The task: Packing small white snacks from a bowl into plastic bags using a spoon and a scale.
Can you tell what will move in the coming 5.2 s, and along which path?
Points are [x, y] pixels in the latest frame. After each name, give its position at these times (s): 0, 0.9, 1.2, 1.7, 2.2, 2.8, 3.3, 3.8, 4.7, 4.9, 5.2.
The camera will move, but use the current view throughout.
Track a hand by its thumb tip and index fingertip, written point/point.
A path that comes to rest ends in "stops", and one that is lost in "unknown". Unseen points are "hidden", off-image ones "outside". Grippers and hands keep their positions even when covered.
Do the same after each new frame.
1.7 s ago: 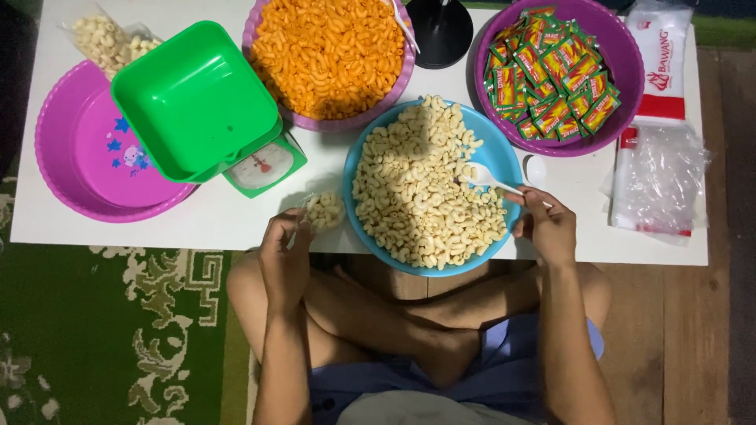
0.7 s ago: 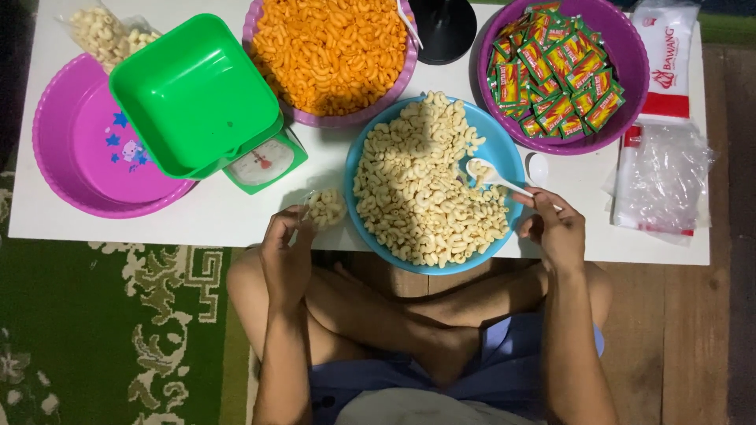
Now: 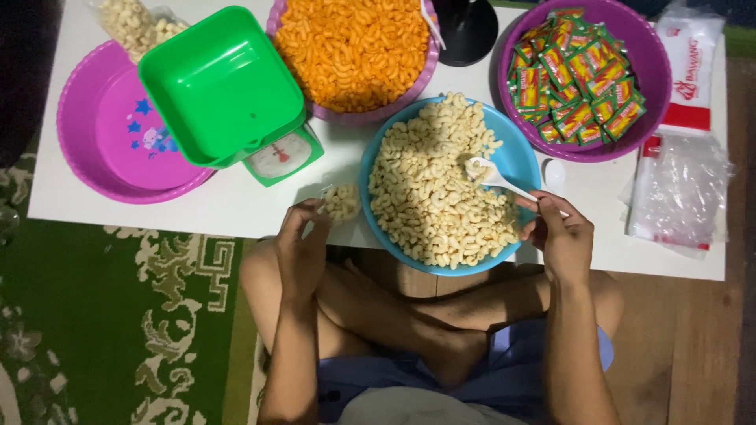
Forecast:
white plastic spoon: [503, 183] [374, 196] [405, 191] [524, 202] [515, 193] [515, 193] [515, 193] [515, 193] [515, 193] [524, 163] [519, 145]
small clear plastic bag of white snacks: [339, 202] [332, 204] [331, 206] [289, 215] [247, 211] [242, 201] [259, 204] [302, 224] [331, 219] [334, 217] [335, 213]
left hand: [326, 215]/[323, 226] [317, 211]/[317, 221] [315, 213]/[316, 223] [271, 228]/[272, 231] [223, 229]/[224, 235] [219, 217]/[220, 217] [242, 213]/[243, 220] [284, 222]/[283, 234] [304, 221]/[303, 224] [304, 222]/[304, 225] [311, 218]/[311, 222]
right hand: [547, 201]/[534, 195] [403, 218]/[389, 205] [439, 221]/[426, 209] [547, 221]/[539, 214] [547, 220]/[557, 202] [323, 188]/[313, 178] [282, 205]/[271, 195] [341, 222]/[335, 215] [551, 219]/[553, 216] [560, 178]/[559, 169] [550, 145]/[542, 140]

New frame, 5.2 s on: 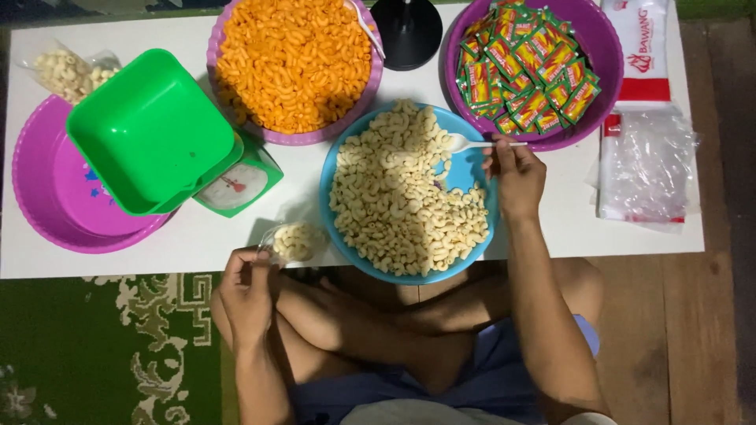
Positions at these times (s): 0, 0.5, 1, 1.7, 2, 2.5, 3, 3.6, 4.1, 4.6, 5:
white plastic spoon: [477, 144] [475, 144] [474, 162] [323, 224] [462, 166] [475, 176] [469, 184] [337, 230] [480, 172] [473, 171] [464, 176]
left hand: [267, 251]/[269, 254] [271, 254]/[271, 258] [268, 253]/[267, 265] [273, 252]/[273, 263] [279, 266]/[278, 264] [282, 256]/[284, 265] [280, 256]/[280, 264] [273, 252]/[273, 263] [279, 257]/[282, 270] stops
right hand: [504, 143]/[496, 138] [508, 142]/[495, 138] [515, 161]/[502, 158] [339, 229]/[322, 230] [500, 180]/[489, 178] [509, 176]/[492, 177] [515, 186]/[499, 183] [363, 250]/[343, 240] [514, 177]/[500, 173] [510, 175]/[494, 172] [498, 175]/[482, 177]

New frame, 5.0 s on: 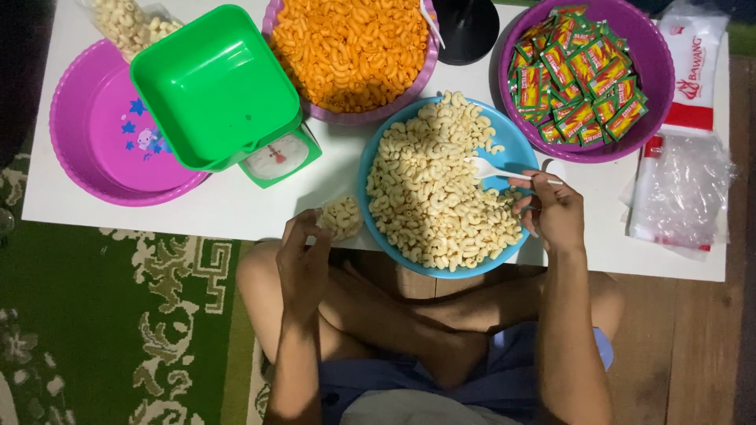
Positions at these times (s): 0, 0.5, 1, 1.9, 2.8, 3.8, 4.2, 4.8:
white plastic spoon: [506, 174] [508, 172] [412, 193] [514, 187] [372, 210] [514, 189] [502, 188] [398, 204]
right hand: [544, 176]/[528, 175] [553, 181]/[537, 177] [463, 196]/[446, 191] [555, 191]/[539, 189] [416, 220]/[399, 209] [559, 194]/[542, 191] [552, 191]/[534, 187] [433, 227]/[414, 218]

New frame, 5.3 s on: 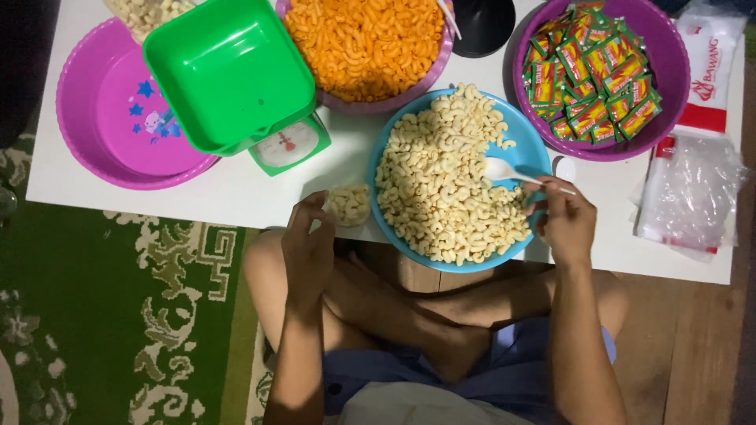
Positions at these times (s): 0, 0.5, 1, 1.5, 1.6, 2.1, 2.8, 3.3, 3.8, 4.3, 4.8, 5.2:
white plastic spoon: [520, 177] [521, 178] [459, 181] [451, 181] [509, 183] [536, 193] [525, 191] [513, 185] [509, 193] [518, 185] [418, 193] [427, 198]
right hand: [555, 184]/[539, 182] [565, 188]/[550, 183] [511, 185]/[493, 179] [502, 209]/[483, 206] [560, 202]/[541, 191] [575, 206]/[556, 200] [571, 201]/[554, 196] [556, 194]/[539, 191] [552, 198]/[533, 198] [567, 193]/[550, 190] [465, 197]/[446, 193] [481, 234]/[453, 218]

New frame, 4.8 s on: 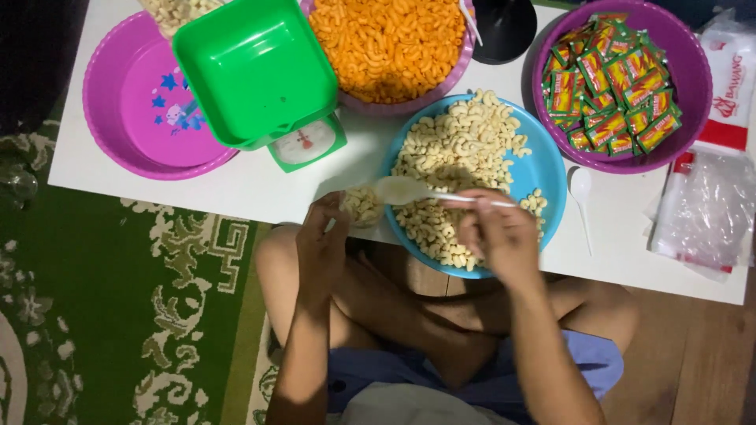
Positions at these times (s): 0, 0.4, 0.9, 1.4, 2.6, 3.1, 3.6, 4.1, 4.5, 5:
white plastic spoon: [435, 195] [446, 200] [539, 197] [538, 198] [410, 208] [534, 192] [538, 193] [484, 196] [411, 197] [550, 211]
right hand: [483, 201]/[463, 196] [498, 238]/[470, 221] [582, 201]/[562, 199] [581, 206]/[564, 202] [460, 229]/[441, 216] [573, 203]/[555, 198] [586, 205]/[569, 200] [539, 205]/[520, 198] [451, 223]/[434, 210] [586, 227]/[581, 221]

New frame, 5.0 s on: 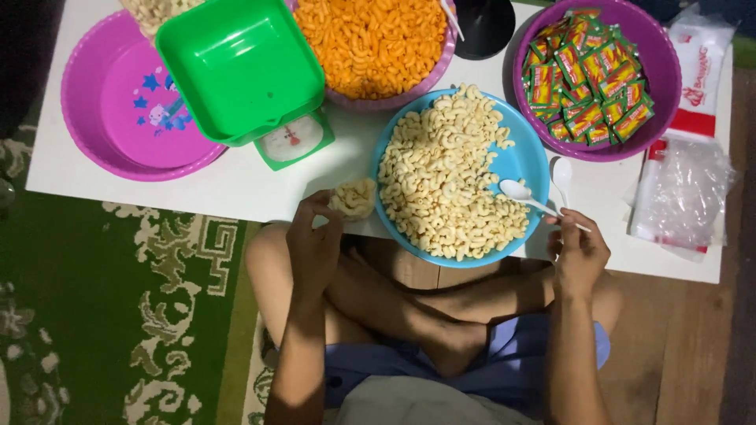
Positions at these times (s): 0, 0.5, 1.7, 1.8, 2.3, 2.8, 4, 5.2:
white plastic spoon: [535, 204] [517, 196] stops
small clear plastic bag of white snacks: [352, 198] [356, 197] [345, 203] [342, 202] [340, 200] [334, 205] [339, 197] [342, 178]
left hand: [337, 210]/[334, 221] [342, 207]/[330, 215] [313, 198]/[319, 193] [311, 197]/[317, 196] [304, 194]/[306, 187] [314, 196]/[315, 185] [342, 216]/[331, 175] [367, 193]/[336, 165]
right hand: [570, 217]/[564, 212] [422, 196]/[421, 193] [370, 195]/[374, 209] [364, 195]/[369, 194] [345, 222]/[356, 177] [333, 230]/[346, 185] [348, 221]/[352, 168] [527, 237]/[548, 229]

